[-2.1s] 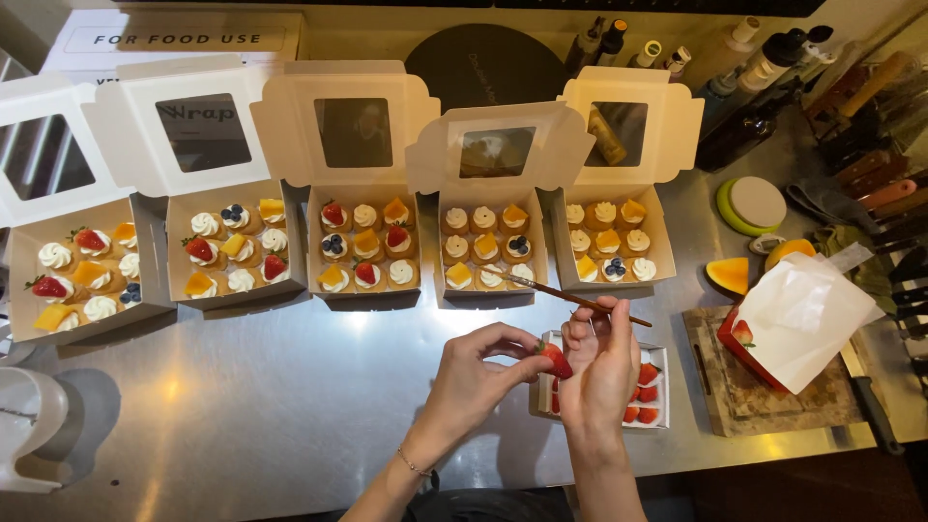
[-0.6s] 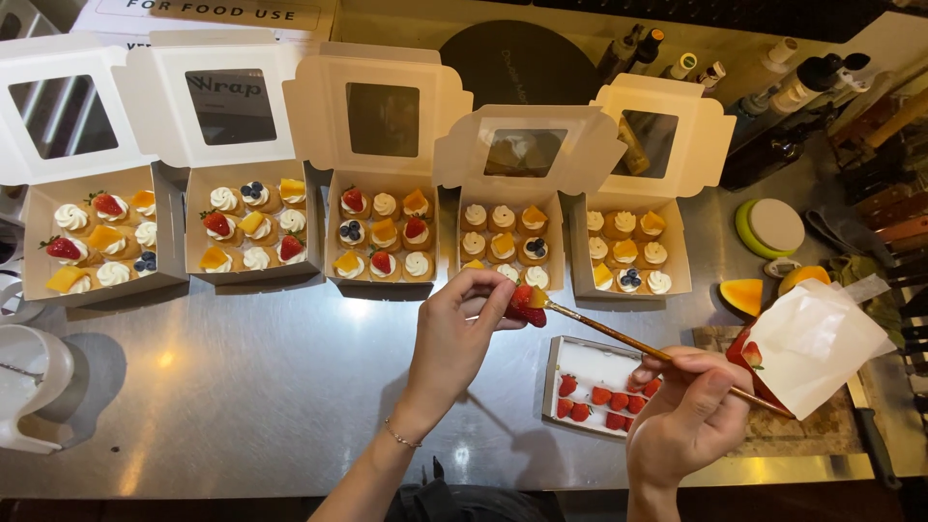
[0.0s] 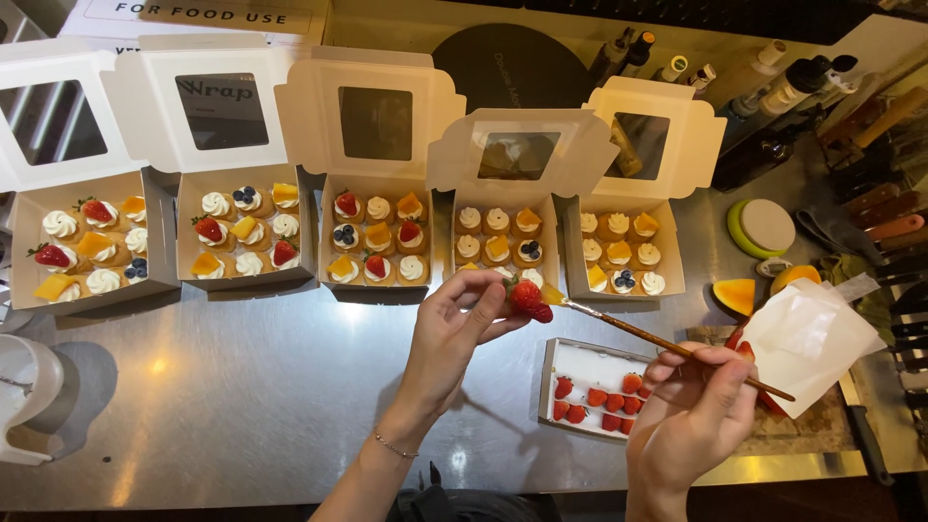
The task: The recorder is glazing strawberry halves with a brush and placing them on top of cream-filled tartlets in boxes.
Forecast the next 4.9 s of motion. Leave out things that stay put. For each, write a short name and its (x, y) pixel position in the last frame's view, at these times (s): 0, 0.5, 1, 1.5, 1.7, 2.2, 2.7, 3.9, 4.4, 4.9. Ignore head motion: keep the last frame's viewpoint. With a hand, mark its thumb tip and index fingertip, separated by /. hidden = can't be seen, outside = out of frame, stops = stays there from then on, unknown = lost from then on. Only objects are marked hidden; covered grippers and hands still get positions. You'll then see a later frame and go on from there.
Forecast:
wooden-handled glazing brush: (660, 342) (653, 353) (698, 361) (806, 433) (873, 479) (880, 493) (827, 463) outside outside (91, 495)
strawberry half: (528, 299) (534, 311) (550, 326) (648, 381) (711, 409) (719, 394) (653, 392) outside outside outside
left hand: (499, 294)/(510, 282) (515, 318)/(515, 293) (525, 319)/(530, 314) (626, 385)/(628, 369) (701, 401)/(702, 385) (715, 396)/(708, 381) (651, 392)/(644, 379) outside outside outside
right hand: (747, 364)/(702, 357) (740, 373)/(695, 366) (781, 395)/(738, 374) (892, 500)/(848, 467) outside/(921, 518) outside/(923, 518) outside/(878, 484) outside outside (128, 495)/(118, 493)

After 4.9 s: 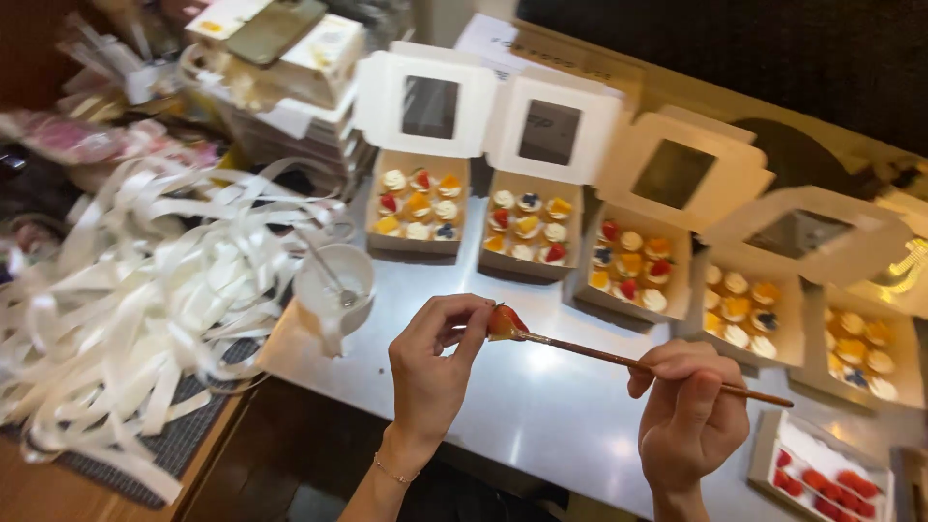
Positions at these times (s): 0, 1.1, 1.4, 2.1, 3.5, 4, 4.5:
wooden-handled glazing brush: (638, 365) outside outside outside outside outside outside
strawberry half: (503, 322) outside (884, 329) (717, 265) stops
pale leafy strawberry half: (857, 478) (857, 478) (857, 478) (857, 478) (857, 478) (853, 471) outside
left hand: (492, 318)/(490, 310) outside (883, 319)/(876, 314) (723, 251)/(715, 251) (880, 467)/(869, 466) (856, 482)/(858, 463) outside/(920, 438)
right hand: (708, 371)/(670, 370) outside outside outside outside outside outside

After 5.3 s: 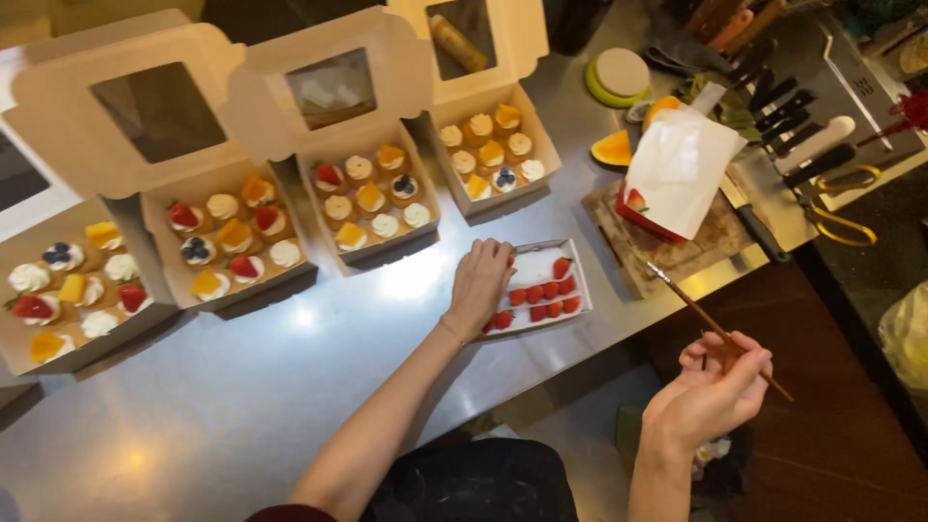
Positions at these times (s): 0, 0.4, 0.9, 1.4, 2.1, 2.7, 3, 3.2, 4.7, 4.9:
wooden-handled glazing brush: (713, 326) (734, 287) (537, 273) outside outside outside (240, 468) (420, 390) (512, 200) (521, 191)
strawberry half: (518, 296) (528, 291) (467, 341) outside outside outside (76, 436) (254, 349) (387, 223) (397, 229)
left hand: (513, 267)/(509, 255) (529, 300)/(524, 278) (487, 359)/(458, 329) outside outside outside (50, 448)/(56, 437) (235, 353)/(230, 344) (372, 224)/(365, 220) (384, 228)/(379, 224)
right hand: (766, 351)/(738, 339) (788, 303)/(758, 296) (608, 280)/(576, 278) outside outside outside (269, 493)/(276, 461) (443, 406)/(431, 394) (547, 182)/(526, 198) (563, 172)/(540, 187)

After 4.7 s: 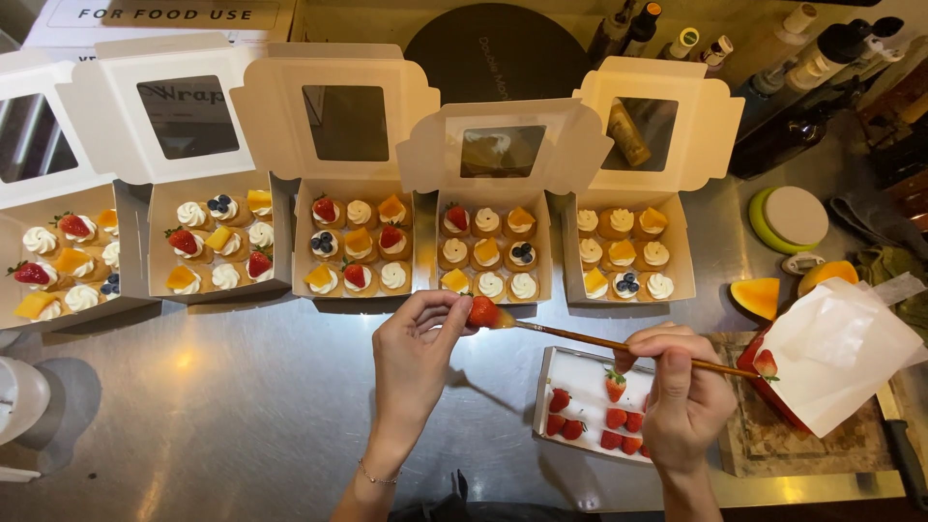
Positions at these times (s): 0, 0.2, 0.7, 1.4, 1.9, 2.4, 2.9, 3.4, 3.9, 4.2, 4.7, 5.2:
wooden-handled glazing brush: (624, 347) (637, 341) (668, 335) (700, 338) (737, 353) (840, 494) outside (599, 396) outside outside outside outside
strawberry half: (484, 312) (492, 319) (492, 278) stops
strawberry half: (560, 399) (560, 399) (560, 399) (560, 399) (560, 399) (562, 399) (564, 399) (504, 423) (43, 504) outside outside outside
left hand: (471, 309)/(466, 300) (480, 316)/(476, 308) (484, 270)/(480, 271) (488, 267)/(481, 267) (490, 264)/(482, 262) (575, 404)/(588, 384) (567, 404)/(566, 383) (524, 454)/(493, 409) (21, 518)/(24, 507) outside outside outside
right hand: (672, 348)/(640, 351) (696, 346)/(661, 345) (732, 336)/(693, 338) (760, 341)/(722, 340) (802, 362)/(760, 356) outside/(878, 520) outside (674, 437)/(642, 418) (58, 391)/(35, 412) outside outside outside

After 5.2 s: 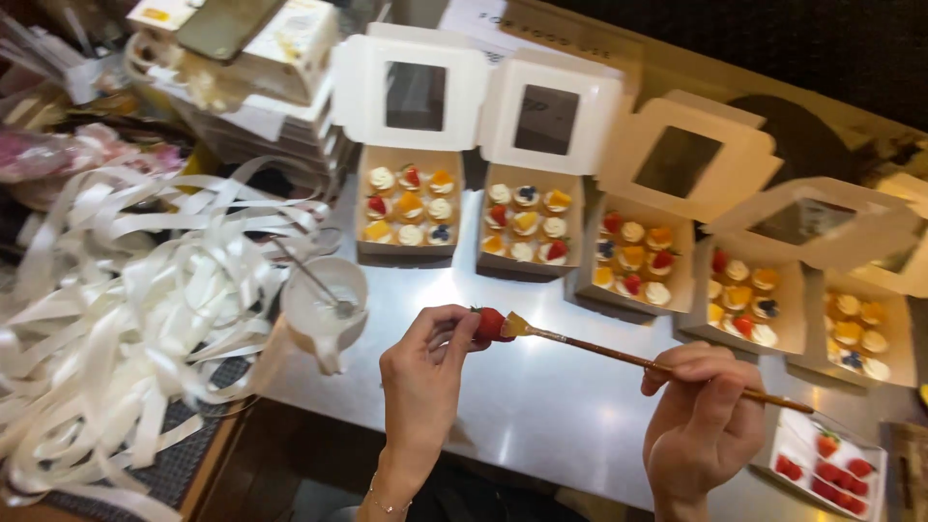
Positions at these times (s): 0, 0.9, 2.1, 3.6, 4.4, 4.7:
wooden-handled glazing brush: (652, 365) outside outside outside outside outside
strawberry half: (490, 323) outside outside (883, 316) (835, 318) (852, 321)
left hand: (480, 326)/(476, 320) outside outside (873, 303)/(864, 301) (819, 306)/(822, 300) (843, 316)/(837, 315)
right hand: (738, 374)/(691, 373) outside outside outside outside outside

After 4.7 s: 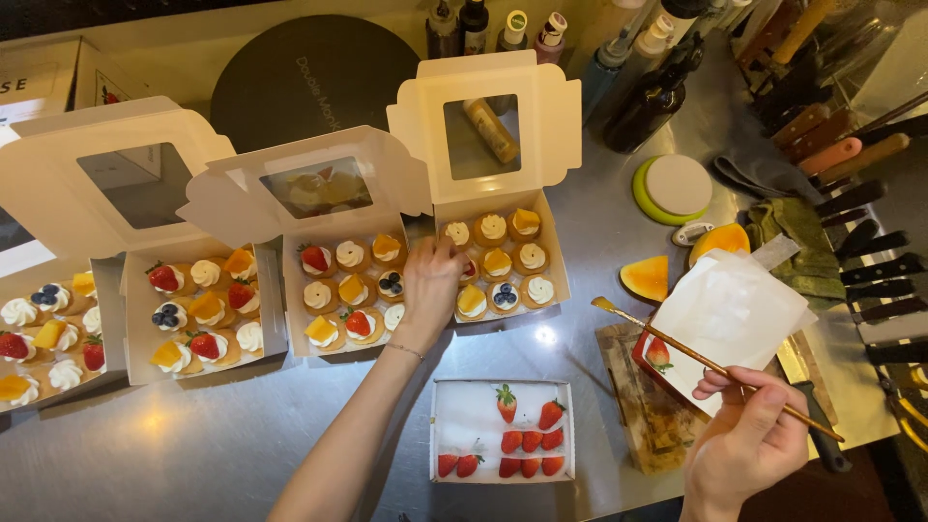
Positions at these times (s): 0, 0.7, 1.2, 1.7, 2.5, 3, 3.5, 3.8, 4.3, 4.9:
wooden-handled glazing brush: (715, 367) (610, 459) outside (614, 516) outside outside (331, 509) outside outside outside
strawberry half: (512, 442) (512, 442) (508, 428) (439, 482) hidden hidden hidden hidden hidden hidden
strawberry half: (551, 415) (551, 415) (551, 415) (551, 415) (551, 415) (547, 411) outside outside outside outside
left hand: (461, 264)/(458, 264) (458, 458)/(466, 449) (516, 438)/(504, 412) (424, 514)/(426, 464) (521, 420)/(521, 407) (549, 424)/(545, 405) outside outside outside outside
right hand: (781, 388)/(747, 375) (687, 505)/(643, 473) outside outside outside outside outside outside outside outside

